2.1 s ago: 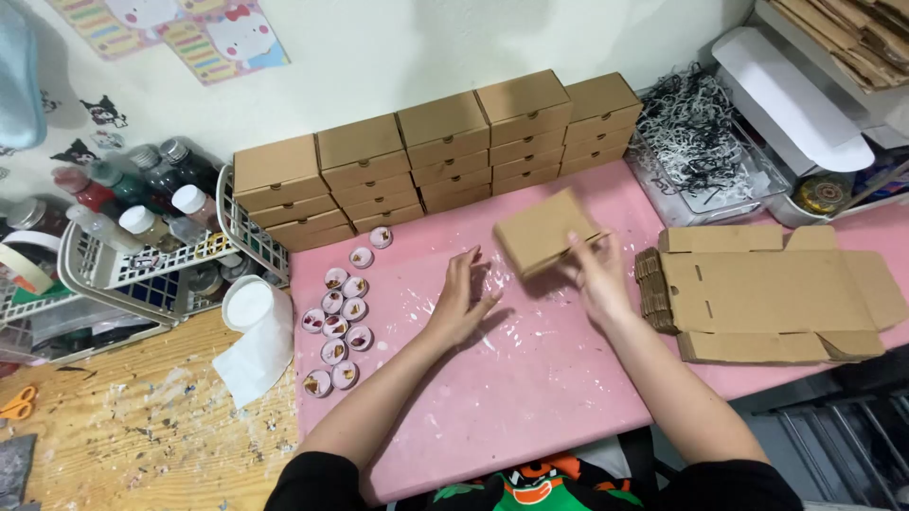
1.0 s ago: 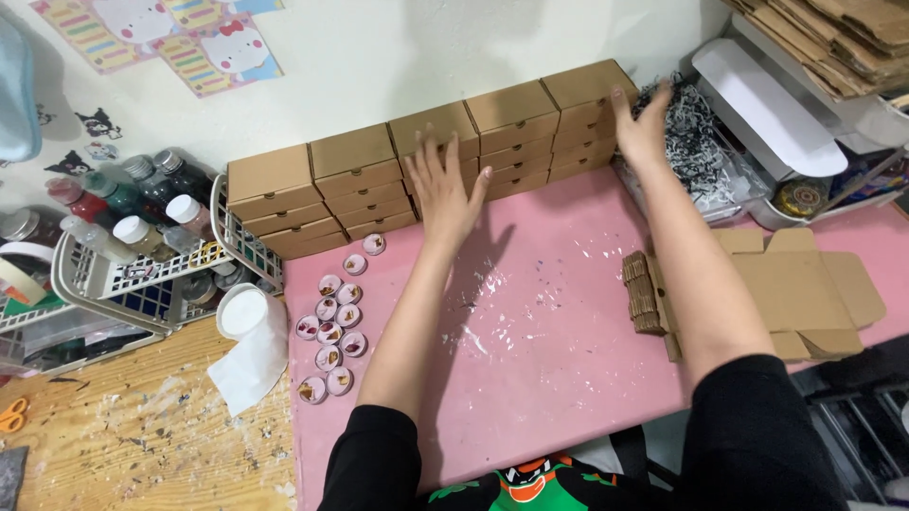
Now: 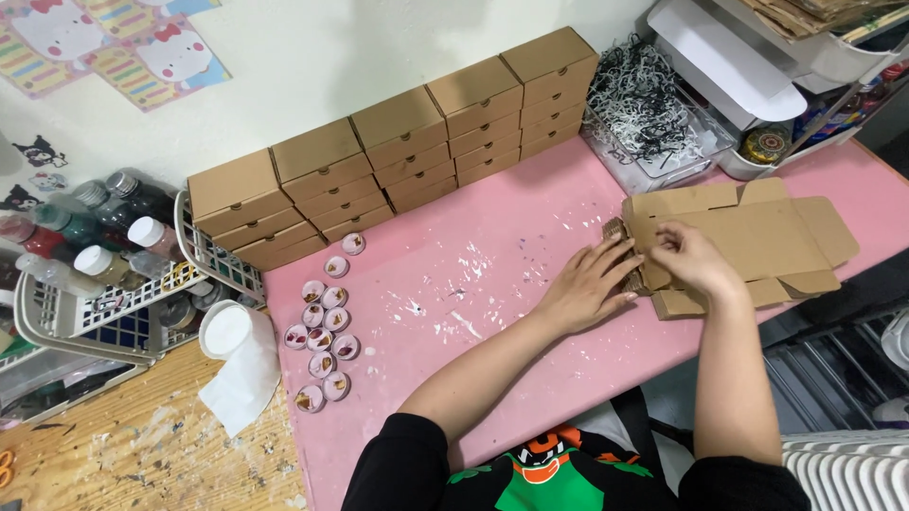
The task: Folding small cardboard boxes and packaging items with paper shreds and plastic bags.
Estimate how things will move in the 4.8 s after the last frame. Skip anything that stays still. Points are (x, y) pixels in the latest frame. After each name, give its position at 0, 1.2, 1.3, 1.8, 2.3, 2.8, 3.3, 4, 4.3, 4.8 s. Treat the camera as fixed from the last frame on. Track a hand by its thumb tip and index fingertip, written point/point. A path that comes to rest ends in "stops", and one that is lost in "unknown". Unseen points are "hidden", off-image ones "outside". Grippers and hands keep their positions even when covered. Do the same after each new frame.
foldable brown cardboard mailer box: (739, 244) (498, 266) (497, 268) (501, 276) (494, 287) (495, 283) (496, 284) (500, 289) (500, 292) (496, 285)
left hand: (633, 297)/(639, 254) (481, 322)/(450, 251) (480, 323)/(453, 252) (484, 318)/(460, 256) (484, 322)/(463, 261) (488, 346)/(465, 263) (492, 354)/(477, 295) (489, 362)/(475, 305) (489, 359)/(477, 296) (485, 320)/(470, 291)
right hand: (647, 245)/(649, 238) (508, 338)/(498, 327) (508, 341)/(495, 329) (580, 283)/(574, 258) (549, 331)/(522, 246) (511, 311)/(512, 279) (517, 301)/(535, 286) (537, 320)/(549, 305) (531, 321)/(522, 292) (526, 297)/(521, 282)

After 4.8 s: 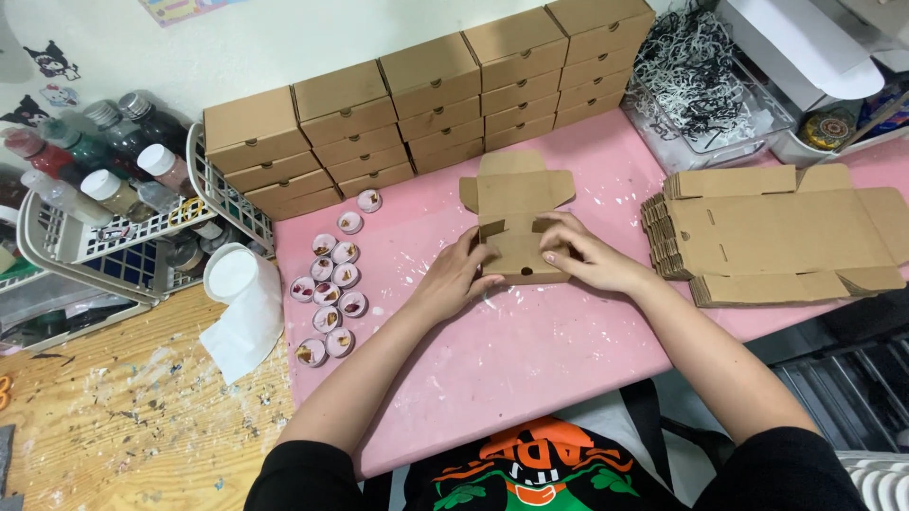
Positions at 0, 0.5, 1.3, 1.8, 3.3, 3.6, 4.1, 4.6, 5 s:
bunch of black and white paper shreds: hidden hidden hidden (713, 109) (565, 106) (519, 149) (533, 213) (525, 243) (517, 265)
left hand: (503, 281)/(490, 251) (505, 294)/(488, 282) (509, 289)/(511, 246) (503, 281)/(502, 232) (551, 103)/(552, 96) (507, 153)/(520, 131) (527, 217)/(523, 192) (503, 237)/(508, 223) (499, 249)/(506, 231)
right hand: (548, 261)/(543, 246) (547, 293)/(549, 281) (606, 177)/(623, 134) (710, 116)/(714, 102) (779, 89)/(795, 77) (723, 117)/(764, 42) (552, 212)/(535, 190) (549, 225)/(536, 212) (535, 274)/(520, 252)

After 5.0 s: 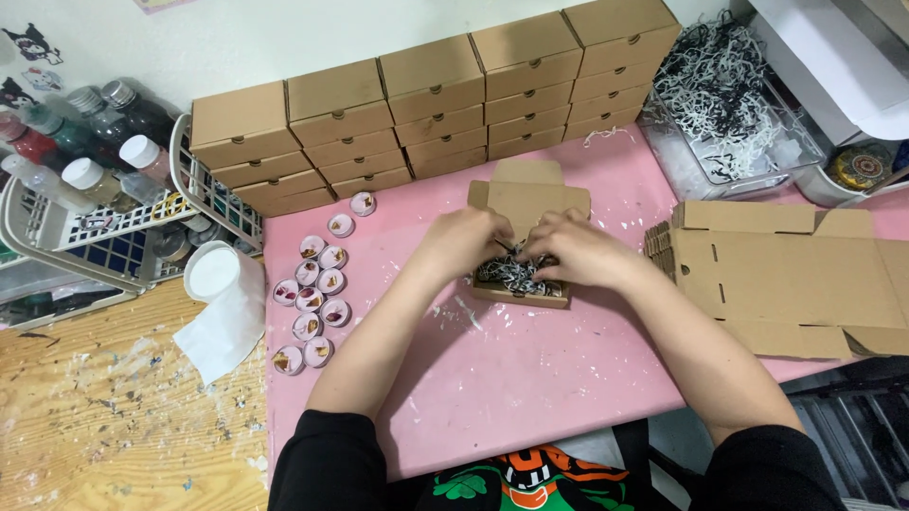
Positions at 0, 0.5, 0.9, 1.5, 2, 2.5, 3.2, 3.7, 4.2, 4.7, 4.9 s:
bunch of black and white paper shreds: (517, 271) (535, 266) (536, 264) (526, 267) (547, 272) (545, 265) (545, 263) (550, 262) (550, 265) (527, 267) (527, 267)
small clear plastic bag: hidden hidden hidden hidden hidden hidden (731, 126) (739, 140) (726, 152) (556, 215) (534, 217)
loose white paper strand: (606, 135) (606, 135) (596, 134) (563, 167) hidden hidden hidden hidden hidden hidden hidden
left hand: (500, 253)/(508, 236) (515, 268)/(518, 262) (513, 279)/(517, 266) (512, 243)/(508, 232) (543, 256)/(545, 252) (533, 276)/(530, 270) (532, 273)/(527, 269) (539, 279)/(533, 265) (544, 269)/(552, 249) (561, 215)/(562, 150) (528, 204)/(529, 185)
right hand: (535, 283)/(521, 258) (607, 199)/(584, 191) (582, 140)/(612, 124) (583, 169)/(576, 170) (634, 170)/(624, 161) (706, 137)/(707, 133) (711, 145)/(721, 127) (704, 156)/(737, 114) (726, 155)/(732, 139) (588, 215)/(607, 188) (561, 216)/(572, 175)

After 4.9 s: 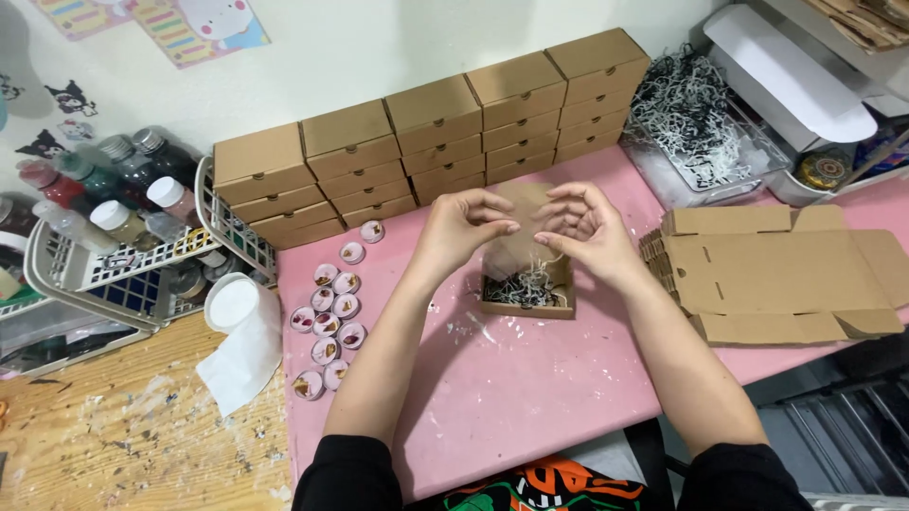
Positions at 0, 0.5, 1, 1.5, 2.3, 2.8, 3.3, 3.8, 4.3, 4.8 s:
small clear plastic bag: (520, 238) (522, 225) (509, 267) (518, 248) (440, 196) (366, 190) (372, 192) (388, 198) (394, 204) (475, 293)
pink tealight candle with dried petals: (347, 284) (347, 284) (347, 284) (347, 284) (347, 284) (347, 284) (349, 288) (376, 291) (475, 256) (513, 235)
left hand: (513, 227)/(512, 209) (513, 225)/(505, 208) (517, 250)/(524, 218) (502, 243)/(499, 237) (421, 202)/(414, 201) (342, 197)/(328, 193) (353, 195)/(342, 192) (374, 200)/(363, 199) (373, 205)/(364, 206) (452, 274)/(452, 271)
right hand: (544, 236)/(551, 198) (536, 238)/(542, 212) (533, 256)/(532, 248) (536, 270)/(526, 246) (524, 263)/(520, 257) (412, 297)/(402, 270) (356, 299)/(363, 279) (391, 304)/(379, 280) (492, 273)/(477, 243) (531, 248)/(524, 215)

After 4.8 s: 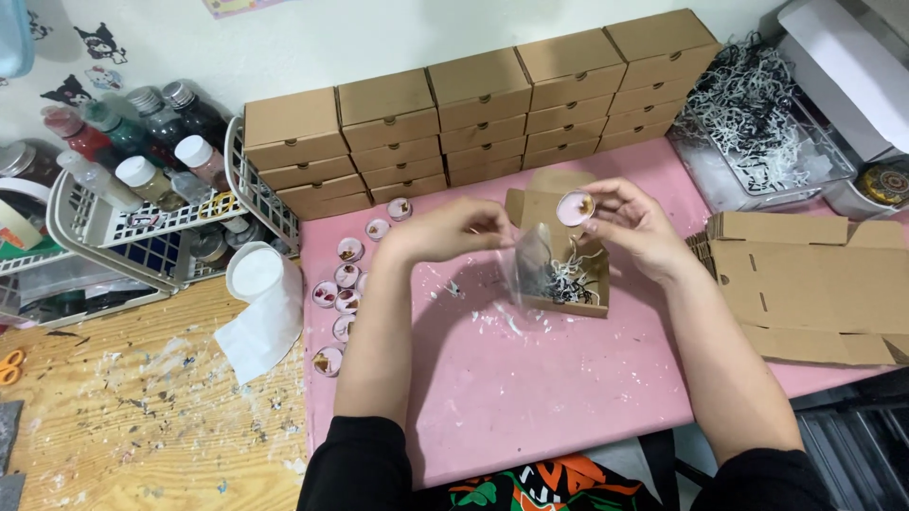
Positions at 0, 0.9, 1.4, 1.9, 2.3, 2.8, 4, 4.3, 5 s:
small clear plastic bag: (527, 265) (538, 290) (531, 291) (539, 298) (546, 246) (561, 225) (569, 220) (559, 254) (541, 271)
pink tealight candle with dried petals: (575, 209) (559, 256) (550, 268) (549, 274) (562, 233) (558, 232) (576, 221) (564, 256) (544, 273)
left hand: (506, 243)/(505, 240) (542, 263)/(546, 253) (544, 258)/(544, 247) (548, 257)/(544, 241) (558, 248)/(562, 223) (556, 203)/(572, 203) (542, 198)/(542, 199) (520, 178)/(524, 176) (525, 305)/(509, 213)
right hand: (588, 225)/(584, 190) (573, 250)/(558, 235) (563, 271)/(553, 250) (565, 264)/(559, 256) (581, 229)/(577, 216) (580, 228)/(569, 213) (591, 215)/(590, 196) (577, 243)/(569, 224) (549, 268)/(550, 243)

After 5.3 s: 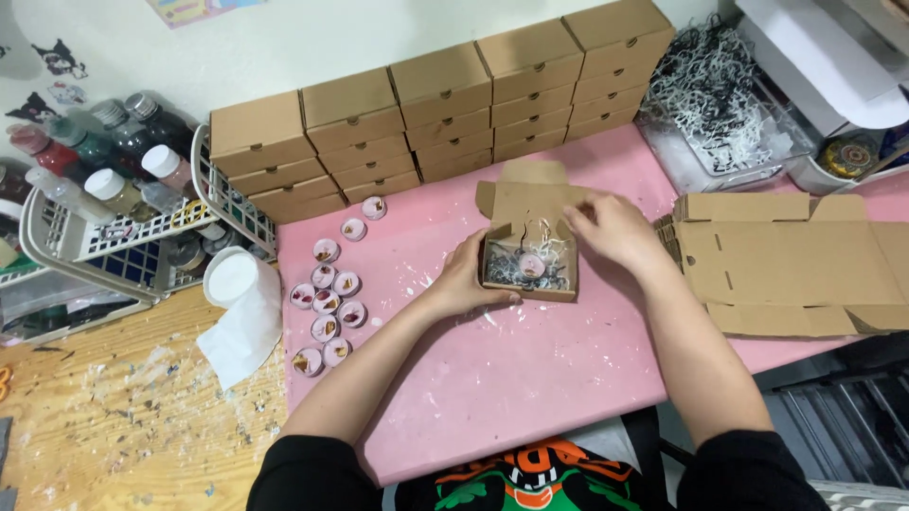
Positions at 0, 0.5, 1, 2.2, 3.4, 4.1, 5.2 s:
foldable brown cardboard mailer box: (531, 250) (533, 240) (530, 241) (526, 244) (520, 242) (515, 224) (296, 119)
bunch of black and white paper shreds: (528, 270) (529, 260) (524, 246) (518, 243) hidden hidden hidden
left hand: (515, 305)/(490, 222) (525, 302)/(491, 223) (521, 283)/(473, 217) (514, 277)/(473, 224) (497, 260)/(486, 233) (506, 265)/(479, 216) (301, 167)/(263, 132)
right hand: (560, 218)/(566, 211) (576, 232)/(577, 223) (576, 228)/(574, 213) (571, 228)/(561, 220) (540, 277)/(536, 234) (544, 255)/(544, 213) (338, 141)/(337, 99)

